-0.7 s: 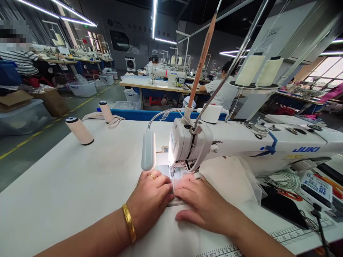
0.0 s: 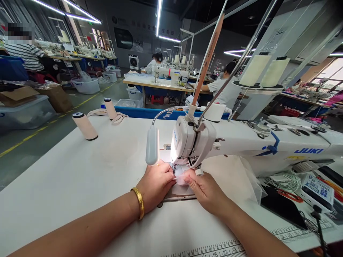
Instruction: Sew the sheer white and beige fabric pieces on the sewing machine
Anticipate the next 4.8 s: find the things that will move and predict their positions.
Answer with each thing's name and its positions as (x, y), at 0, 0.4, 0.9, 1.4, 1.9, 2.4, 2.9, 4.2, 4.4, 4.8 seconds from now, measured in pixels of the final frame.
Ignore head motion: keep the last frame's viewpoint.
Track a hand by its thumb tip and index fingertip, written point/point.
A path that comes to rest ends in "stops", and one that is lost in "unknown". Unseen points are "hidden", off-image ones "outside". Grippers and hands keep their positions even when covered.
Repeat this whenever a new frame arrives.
sheer pale beige fabric piece: (180, 178) (179, 186) (178, 183) (177, 180) (176, 175) (173, 173) (174, 181) (175, 178) (174, 175) (174, 170)
left hand: (172, 177)/(171, 186) (173, 188)/(174, 195) (171, 181)/(174, 187) (169, 179)/(173, 184) (169, 173)/(171, 179) (170, 178)/(164, 175) (169, 184)/(167, 190) (163, 186)/(171, 192) (165, 181)/(172, 186) (167, 174)/(171, 180)
right hand: (185, 177)/(185, 188) (179, 203)/(190, 203) (179, 196)/(183, 196) (181, 190)/(181, 192) (181, 185)/(181, 186) (183, 186)/(176, 180) (183, 187)/(177, 190) (184, 182)/(174, 181) (183, 180)/(175, 176) (182, 179)/(175, 171)

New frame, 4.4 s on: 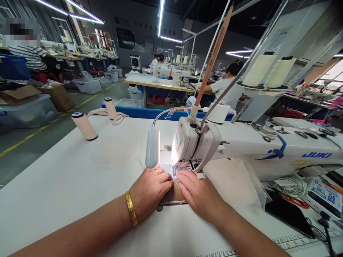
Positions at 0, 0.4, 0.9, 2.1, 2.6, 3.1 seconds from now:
sheer pale beige fabric piece: (175, 177) (174, 172) (154, 192) (99, 158) (102, 157) (105, 156)
left hand: (165, 184)/(172, 188) (168, 176)/(172, 182) (153, 180)/(152, 190) (91, 136)/(95, 140) unknown
right hand: (184, 183)/(175, 178) (183, 182)/(176, 173) (177, 208)/(163, 194) (119, 134)/(124, 139) unknown

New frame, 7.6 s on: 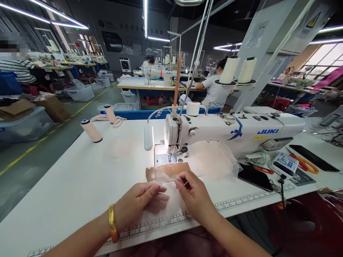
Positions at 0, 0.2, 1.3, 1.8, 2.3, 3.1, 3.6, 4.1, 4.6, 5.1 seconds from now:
sheer pale beige fabric piece: (167, 200) (166, 195) (172, 186) (172, 186) (172, 187) (172, 188) (173, 189) (173, 187) (173, 181) (173, 179)
right hand: (176, 182)/(177, 189) (173, 184)/(176, 188) (170, 170)/(171, 171) (171, 171)/(174, 175) (172, 172)/(174, 176) (173, 173)/(175, 176) (173, 172)/(175, 175) (175, 167)/(174, 170) (177, 165)/(171, 165) (177, 166)/(172, 165)

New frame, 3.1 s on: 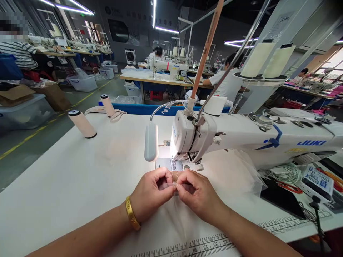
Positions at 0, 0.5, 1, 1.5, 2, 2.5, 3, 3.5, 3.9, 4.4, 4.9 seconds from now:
sheer pale beige fabric piece: (178, 207) (179, 207) (178, 203) (178, 194) (178, 191) (176, 182) (178, 171) (176, 187) (176, 181) (176, 172) (175, 179)
left hand: (176, 188)/(169, 187) (173, 184)/(169, 190) (173, 179)/(173, 188) (172, 182)/(176, 181) (173, 186)/(175, 181) (166, 184)/(169, 191) (173, 176)/(172, 182) (170, 187)/(176, 197) (168, 181)/(173, 188) (170, 172)/(170, 181) (168, 184)/(176, 192)
right hand: (179, 186)/(182, 191) (178, 183)/(182, 188) (180, 175)/(179, 179) (184, 173)/(176, 173) (184, 175)/(177, 172) (185, 183)/(183, 190) (187, 172)/(182, 178) (183, 191)/(189, 199) (185, 185)/(184, 190) (182, 175)/(177, 178) (185, 188)/(183, 195)

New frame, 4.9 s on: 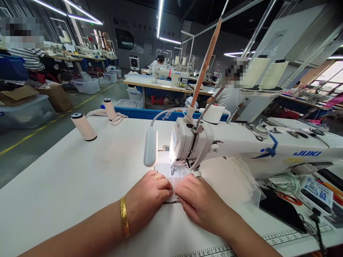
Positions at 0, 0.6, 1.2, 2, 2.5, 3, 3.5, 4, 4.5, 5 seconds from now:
sheer pale beige fabric piece: (174, 186) (174, 182) (173, 179) (171, 174) (175, 186) (175, 185) (174, 183) (173, 181) (174, 174) (173, 180)
left hand: (166, 191)/(174, 199) (168, 184)/(173, 190) (166, 181)/(171, 186) (168, 181)/(166, 176) (168, 189)/(168, 193) (168, 185)/(170, 191) (164, 185)/(173, 190) (168, 187)/(173, 193) (168, 174)/(170, 182) (166, 187)/(171, 195)
right hand: (183, 196)/(181, 203) (184, 188)/(176, 192) (184, 185)/(177, 189) (183, 183)/(174, 179) (184, 192)/(179, 197) (185, 191)/(177, 195) (184, 190)/(174, 192) (184, 191)/(179, 197) (181, 180)/(172, 179) (178, 188)/(178, 197)

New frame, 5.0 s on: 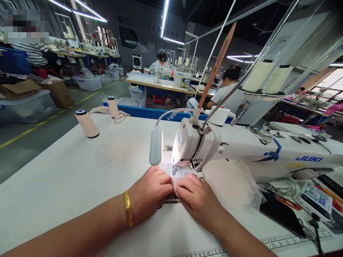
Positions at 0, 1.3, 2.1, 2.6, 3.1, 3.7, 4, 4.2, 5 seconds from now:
sheer pale beige fabric piece: (175, 180) (174, 171) (159, 195) (164, 177) (169, 190) (167, 207) stops
left hand: (168, 187)/(173, 195) (168, 174)/(171, 174) (151, 181)/(151, 182) unknown
right hand: (180, 188)/(180, 197) (181, 179)/(177, 173) (170, 204)/(159, 200) (171, 194)/(175, 194) (174, 189)/(178, 188) (184, 194)/(175, 204) (174, 195)/(181, 198) (177, 190)/(178, 188) (177, 186)/(178, 190)

